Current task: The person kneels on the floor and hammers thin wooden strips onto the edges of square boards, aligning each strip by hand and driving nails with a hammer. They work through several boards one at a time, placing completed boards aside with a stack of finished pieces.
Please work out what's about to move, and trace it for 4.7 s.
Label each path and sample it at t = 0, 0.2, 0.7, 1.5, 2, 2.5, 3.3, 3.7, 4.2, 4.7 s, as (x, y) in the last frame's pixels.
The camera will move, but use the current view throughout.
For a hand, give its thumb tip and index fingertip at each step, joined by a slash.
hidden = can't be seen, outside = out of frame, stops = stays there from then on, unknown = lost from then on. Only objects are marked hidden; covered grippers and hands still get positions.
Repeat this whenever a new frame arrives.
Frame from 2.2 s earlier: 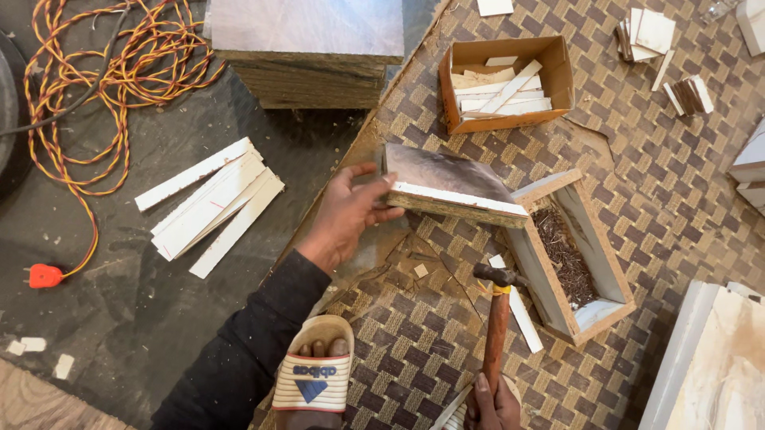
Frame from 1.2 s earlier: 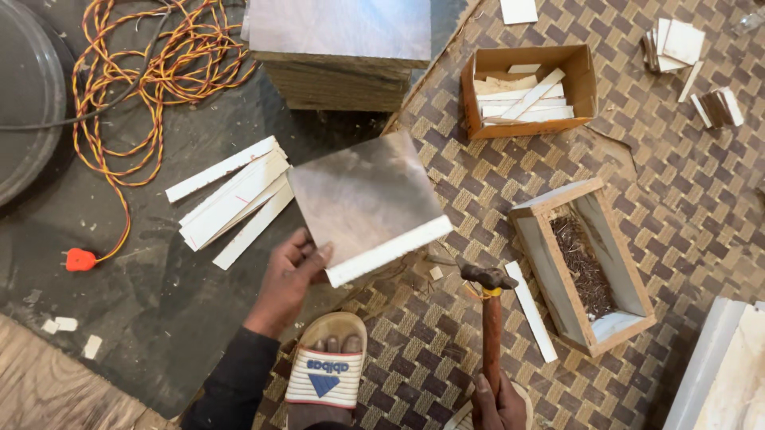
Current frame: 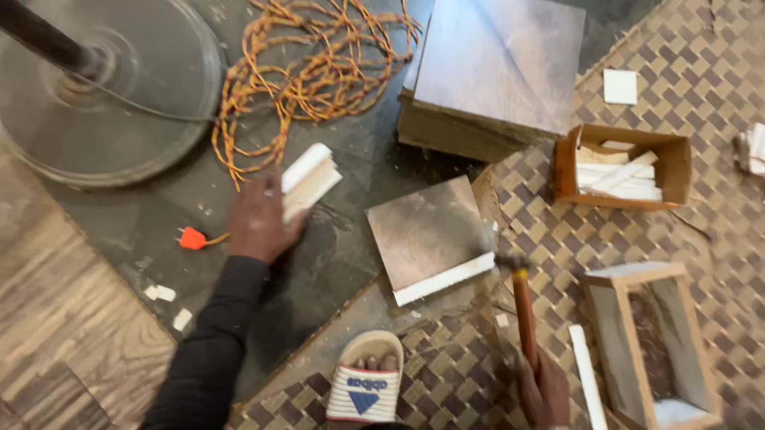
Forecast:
square board with white edge strip: (432, 239) (432, 239) (378, 214) (377, 191) (374, 192) (372, 190) (388, 200) (406, 202) (397, 194) (392, 192)
wooden-handled hammer: (525, 317) (503, 258) (400, 213) (388, 288) (366, 278) (437, 253) (374, 317) stops
bunch of long white strips: (306, 182) (273, 190) (258, 192) stops
left hand: (309, 210)/(280, 166) (317, 229)/(268, 186) (367, 272)/(343, 228) (351, 261)/(330, 211) (343, 283)/(321, 208) (338, 253)/(330, 233) (295, 219)/(322, 216) (313, 226)/(306, 196) (326, 212)/(293, 180) (316, 200)/(294, 180)
right hand: (522, 356)/(528, 350) (509, 297)/(512, 289) (436, 262)/(439, 252) (424, 311)/(431, 299) (422, 305)/(433, 296) (472, 289)/(473, 301) (429, 205)/(436, 170) (448, 198)/(453, 173) (445, 195)/(450, 191) (441, 202)/(445, 166)

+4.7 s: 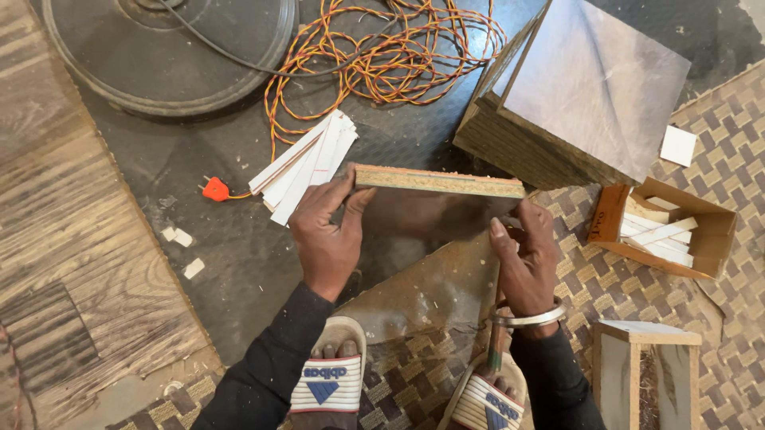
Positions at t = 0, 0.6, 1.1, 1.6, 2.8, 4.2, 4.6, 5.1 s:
square board with white edge strip: (438, 201) (431, 249) (428, 255) (404, 253) (161, 276) (199, 239) stops
square board with dark diagonal vein: (595, 84) (595, 84) (595, 84) (595, 84) (595, 84) (596, 92) (499, 205) (391, 231)
left hand: (370, 192)/(353, 166) (368, 216)/(356, 198) (378, 241)/(358, 203) (356, 284)/(357, 252) (219, 325)/(190, 304) (297, 289)/(290, 272) (336, 288)/(346, 255) (373, 287)/(333, 252)
right hand: (495, 226)/(506, 190) (503, 238)/(511, 216) (496, 251)/(507, 226) (466, 238)/(469, 211) (467, 245)/(460, 233) (586, 182)/(609, 167) (553, 289)/(560, 288) (440, 275)/(448, 260)

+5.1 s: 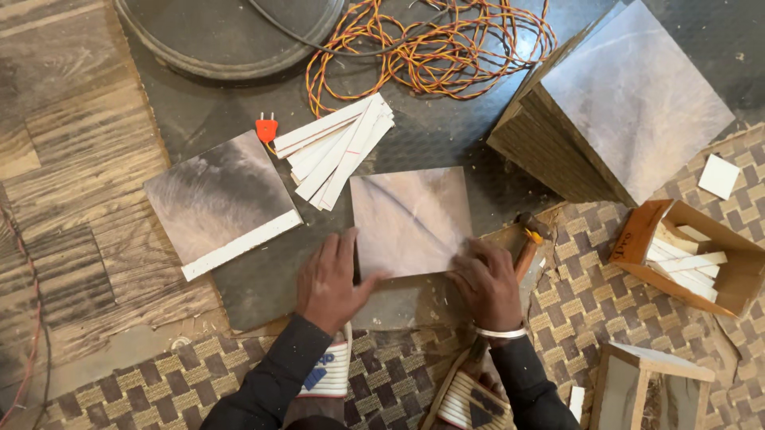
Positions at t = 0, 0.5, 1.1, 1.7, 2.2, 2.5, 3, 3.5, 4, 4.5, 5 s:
square board with white edge strip: (222, 204) (222, 204) (222, 204) (222, 204) (222, 204) (222, 204) (222, 204) (222, 204) (222, 204) (222, 202) (66, 226)
square board with dark diagonal vein: (411, 222) (412, 218) (415, 206) (408, 200) stops
long white strip with red mark: hidden hidden (349, 152) (357, 151) (345, 137) (405, 236) (415, 252) (425, 256) (430, 255) (432, 256) (447, 259)
left hand: (385, 275)/(350, 235) (380, 279)/(373, 236) (354, 218)/(339, 184) (311, 183)/(317, 170) (311, 184)/(312, 171) (346, 239)/(358, 230) (367, 255)/(357, 236) (286, 236)/(263, 211) (289, 229)/(257, 196) (290, 233)/(268, 217) outside
right hand: (452, 273)/(463, 259) (449, 273)/(470, 238) (452, 258)/(471, 229) (442, 258)/(462, 226) (449, 270)/(467, 239) (456, 269)/(472, 239) (464, 262)/(461, 263) (470, 267)/(467, 269) (477, 266)/(472, 269) (479, 266)/(474, 268) (497, 264)/(491, 266)

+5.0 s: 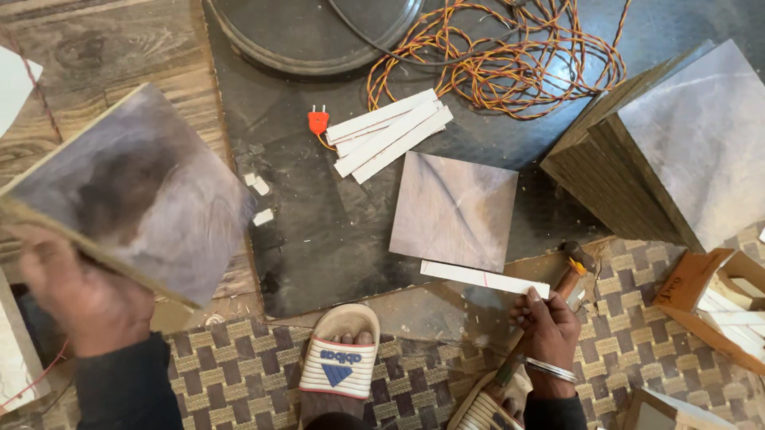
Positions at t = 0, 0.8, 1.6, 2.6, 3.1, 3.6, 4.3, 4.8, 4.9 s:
square board with white edge strip: (132, 197) (283, 229) stops
long white strip with red mark: (484, 279) (471, 261) (438, 252) (439, 260) (445, 259) stops
small wooden shim pieces: hidden hidden hidden hidden hidden (701, 301) (512, 229) (533, 220) (534, 221)
left hand: (49, 235)/(73, 234) (351, 258)/(333, 237) (391, 265)/(389, 245) (392, 264)/(400, 251) (398, 264)/(405, 250) (401, 269)/(409, 252) (402, 265)/(412, 244) stops
right hand: (536, 292)/(529, 293) (526, 280)/(515, 280) (513, 307)/(528, 287) (694, 288)/(712, 284) (693, 295)/(707, 298) (700, 281)/(714, 280) (523, 238)/(531, 238) (525, 236)/(549, 219) (530, 234)/(549, 222)

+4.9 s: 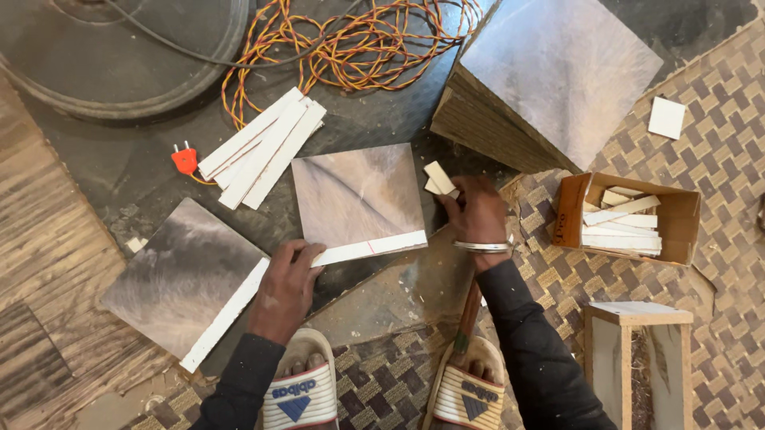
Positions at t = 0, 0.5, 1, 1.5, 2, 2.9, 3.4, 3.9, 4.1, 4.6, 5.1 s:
long white strip with red mark: (368, 247) (351, 247) (368, 239) (366, 246) (366, 246) (363, 252) stops
small white spacer piece: hidden (429, 229) (410, 244) hidden hidden hidden hidden hidden hidden hidden hidden
pinch of small nails: hidden hidden hidden hidden hidden hidden hidden hidden (645, 390) (638, 383) (663, 383)
left hand: (319, 270)/(320, 246) (297, 273)/(299, 250) (370, 267)/(351, 225) (385, 250)/(389, 232) (394, 252)/(377, 209) (380, 304)/(382, 280) (398, 309)/(402, 294) (446, 316)/(451, 307) (452, 331)/(457, 322) (461, 370)/(477, 363) (417, 348)/(424, 333)
right hand: (440, 194)/(453, 176) (444, 239)/(444, 218) (426, 246)/(431, 226) (423, 250)/(429, 233) (468, 276)/(501, 250) (626, 363)/(634, 347) (648, 379)/(655, 373) (638, 380)/(646, 375) (648, 389)/(656, 384) (644, 385)/(650, 380) (672, 385)/(675, 376)

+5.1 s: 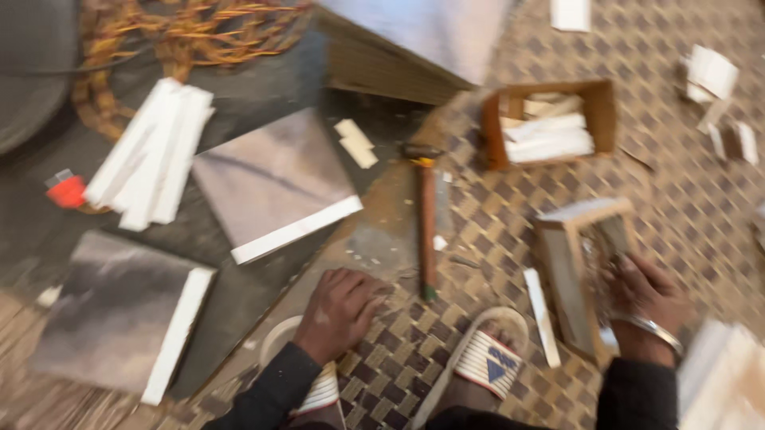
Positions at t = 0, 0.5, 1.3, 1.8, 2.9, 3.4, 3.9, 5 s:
wooden-handled hammer: (427, 222) (427, 222) (427, 222) (427, 222) (423, 221) (422, 216) (416, 241) (424, 237)
pinch of small nails: (617, 263) (348, 251) (245, 280) stops
single small nail: hidden hidden hidden hidden (339, 254) (356, 202) (356, 195) (356, 194)
left hand: (378, 302)/(382, 286) (288, 307)/(277, 285) (244, 290)/(234, 280) (230, 295)/(224, 290) (337, 262)/(338, 250) (352, 212)/(351, 200) (354, 203)/(346, 200) (354, 202)/(347, 198)
right hand: (625, 262)/(626, 253) (364, 247)/(358, 239) (288, 275)/(268, 252) (436, 250)/(456, 227) (431, 244)/(413, 247) (435, 234)/(414, 251) (433, 287)/(436, 296) (442, 280)/(450, 287)

